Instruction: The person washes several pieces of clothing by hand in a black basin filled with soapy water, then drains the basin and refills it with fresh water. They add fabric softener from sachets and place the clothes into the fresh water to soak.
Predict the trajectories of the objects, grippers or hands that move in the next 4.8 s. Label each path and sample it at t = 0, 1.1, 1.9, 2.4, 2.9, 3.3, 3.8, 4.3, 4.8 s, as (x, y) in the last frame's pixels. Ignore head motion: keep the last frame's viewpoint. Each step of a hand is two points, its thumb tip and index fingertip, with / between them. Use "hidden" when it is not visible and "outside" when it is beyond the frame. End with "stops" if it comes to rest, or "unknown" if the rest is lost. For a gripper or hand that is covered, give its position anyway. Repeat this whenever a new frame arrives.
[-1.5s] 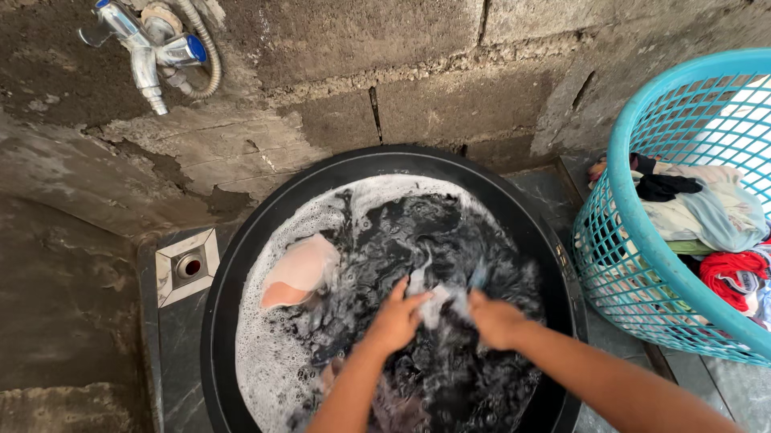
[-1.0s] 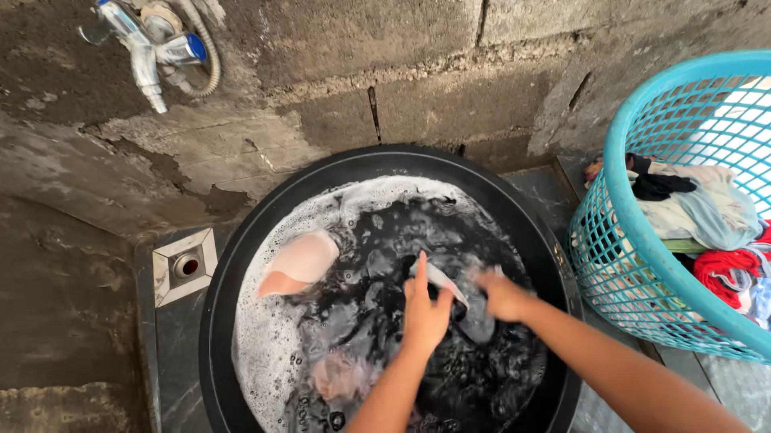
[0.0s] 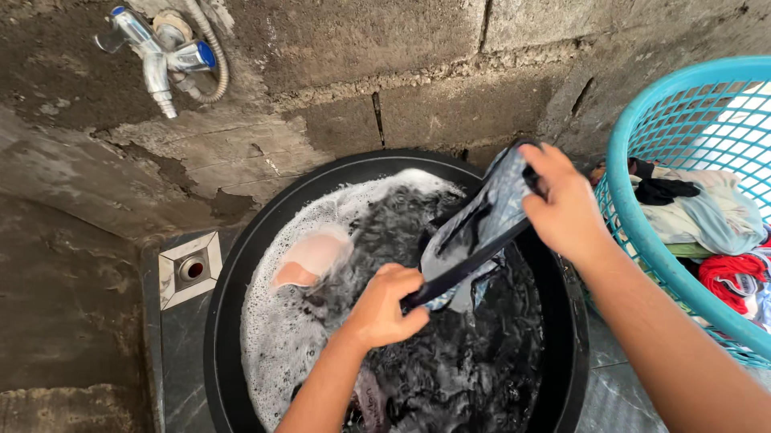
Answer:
blue-gray patterned underwear: (476, 235) (459, 245) (441, 287) (433, 288) (430, 272) (662, 152) (722, 282) hidden hidden
tan and black Calvin Klein underwear bunch: (365, 395) (365, 395) (365, 395) (365, 395) (365, 395) (365, 395) (377, 365) (404, 328) (421, 325)
left hand: (419, 311)/(411, 298) (427, 277)/(429, 247) (457, 248)/(442, 242) (446, 239)/(454, 251) (428, 228)/(436, 231) (376, 274)/(363, 278) (429, 297)/(424, 297) (384, 280)/(379, 275) (377, 300)/(371, 298)
right hand: (536, 201)/(531, 157) (502, 203)/(511, 192) (451, 279)/(428, 278) (412, 323)/(411, 304) (419, 299)/(428, 288) (712, 151)/(609, 145) (454, 276)/(435, 251) (474, 268)/(474, 251) (493, 308)/(484, 296)

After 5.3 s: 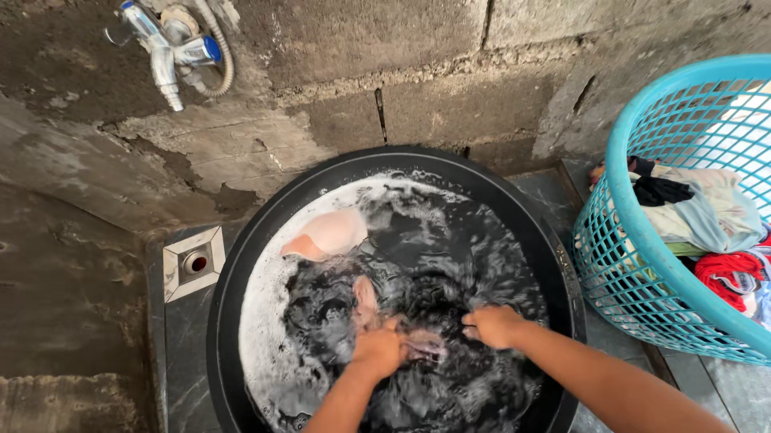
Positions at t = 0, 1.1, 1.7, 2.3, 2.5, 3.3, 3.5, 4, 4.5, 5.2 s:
tan and black Calvin Klein underwear bunch: (398, 325) (428, 300) (446, 275) (425, 293) (436, 311) (474, 247) (424, 247) (438, 256) (531, 217) (628, 176)
left hand: (411, 352)/(416, 335) (421, 347)/(421, 346) (419, 233)/(427, 214) (422, 360)/(421, 325) (440, 359)/(411, 288) (424, 273)/(421, 244) (415, 266)/(411, 220) (388, 228)/(418, 217) (426, 289)/(448, 288) (376, 294)/(367, 286)
right hand: (466, 329)/(469, 322) (467, 339)/(462, 336) (495, 219)/(492, 215) (440, 360)/(439, 351) (435, 279)/(428, 281) (540, 197)/(502, 207) (502, 227)/(482, 241) (476, 217)/(468, 214) (398, 368)/(410, 348) (698, 143)/(689, 148)

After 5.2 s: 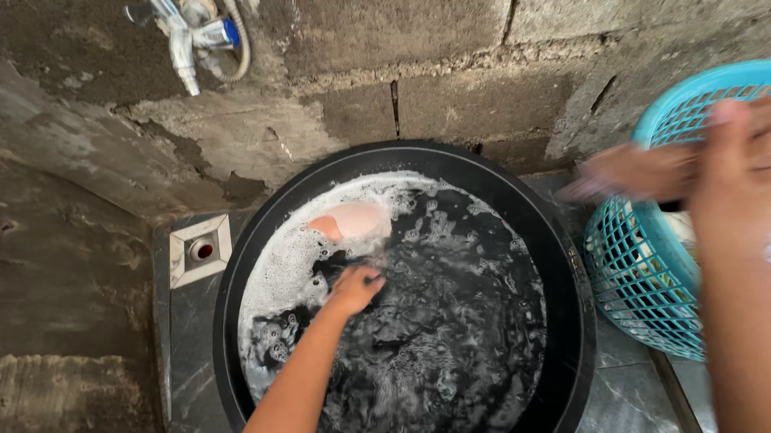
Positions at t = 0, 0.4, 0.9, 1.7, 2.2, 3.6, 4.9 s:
tan and black Calvin Klein underwear bunch: (657, 171) (717, 237) stops
navy striped underwear: hidden hidden (437, 249) (444, 272) (455, 247) (440, 268) hidden
left hand: (384, 281)/(375, 273) (411, 341)/(389, 322) (435, 263)/(414, 231) (451, 317)/(424, 263) (466, 262)/(454, 213) (455, 232)/(450, 252) (358, 339)/(351, 319)
right hand: (731, 141)/(720, 146) (569, 196)/(586, 176) (471, 270)/(470, 269) (470, 241)/(463, 236) (503, 216)/(457, 236) (416, 304)/(417, 284) (467, 314)/(479, 283)

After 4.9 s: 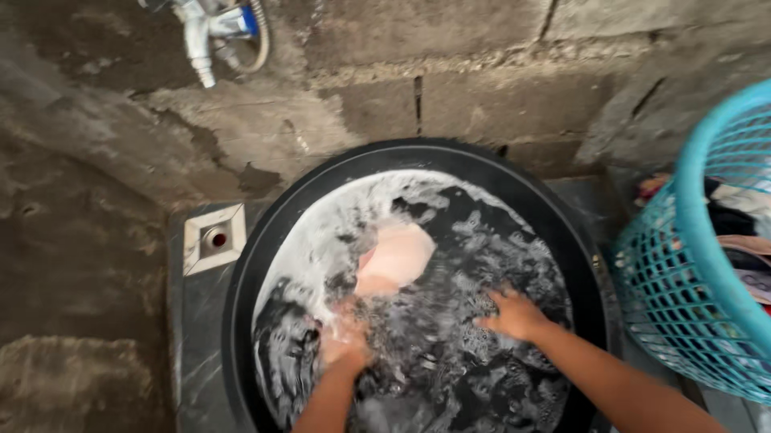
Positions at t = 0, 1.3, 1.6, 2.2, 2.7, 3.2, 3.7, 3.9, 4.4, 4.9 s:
black garment: hidden (425, 340) (458, 293) (490, 302) (467, 359) (451, 286) (456, 292) (458, 294) outside (746, 263)
left hand: (364, 341)/(357, 320) (402, 329)/(394, 326) (410, 284)/(422, 270) (444, 352)/(438, 315) (444, 369)/(430, 351) (447, 277)/(440, 263) (476, 254)/(479, 262) (431, 233)/(449, 267) (406, 268)/(371, 240) (417, 378)/(409, 365)
right hand: (476, 318)/(488, 286) (457, 332)/(467, 318) (474, 291)/(474, 280) (483, 301)/(475, 277) (462, 341)/(463, 351) (472, 259)/(447, 263) (476, 254)/(451, 258) (463, 257)/(446, 263) outside/(719, 123) (586, 193)/(542, 196)

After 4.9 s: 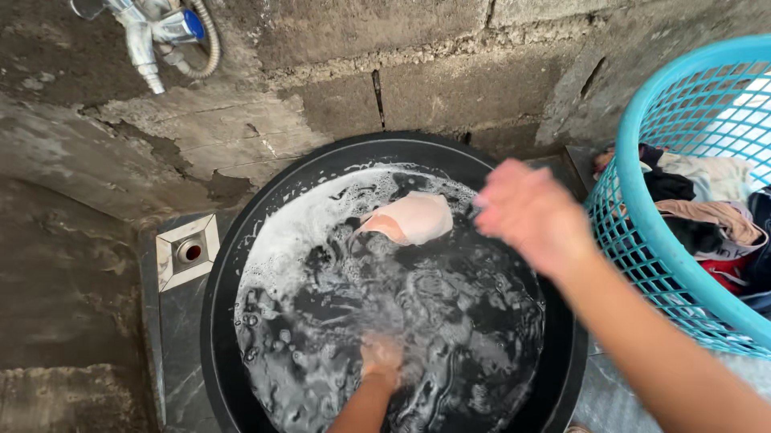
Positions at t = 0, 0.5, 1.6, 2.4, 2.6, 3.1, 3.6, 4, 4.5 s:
gray underwear: (388, 327) (425, 301) (419, 251) (430, 293) (427, 304) (666, 154) (747, 171) stops
small black sock: hidden hidden hidden hidden hidden hidden hidden (456, 296) (469, 340)
pale pink bra: (408, 219) (408, 219) (408, 219) (408, 219) (408, 219) (408, 219) (408, 219) (408, 219) (388, 270)
left hand: (405, 373)/(397, 361) (402, 264)/(397, 247) (410, 286)/(401, 251) (444, 263)/(443, 271) (413, 240)/(425, 284) (356, 260)/(326, 245) (445, 347)/(435, 341) (413, 266)/(398, 260) (406, 339)/(392, 304)
right hand: (545, 179)/(505, 184) (451, 284)/(434, 301) (463, 236)/(444, 230) (409, 327)/(408, 310) (403, 322)/(398, 300) (691, 144)/(616, 143) (439, 288)/(431, 286) (451, 290)/(446, 294) (444, 321)/(447, 328)

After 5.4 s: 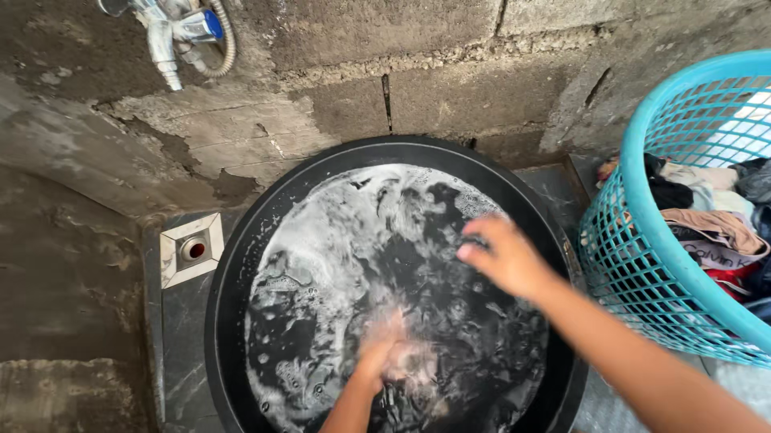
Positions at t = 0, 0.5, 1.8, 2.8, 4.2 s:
pale pink bra: (400, 346) (412, 318) (423, 331) (425, 345) (414, 344)
left hand: (396, 321)/(391, 314) (418, 294)/(390, 258) (401, 316)/(383, 299) (427, 337)/(414, 330) (389, 372)/(378, 355)
right hand: (464, 255)/(469, 236) (415, 301)/(404, 291) (447, 308)/(456, 290) (434, 347)/(433, 332) (446, 345)/(433, 321)

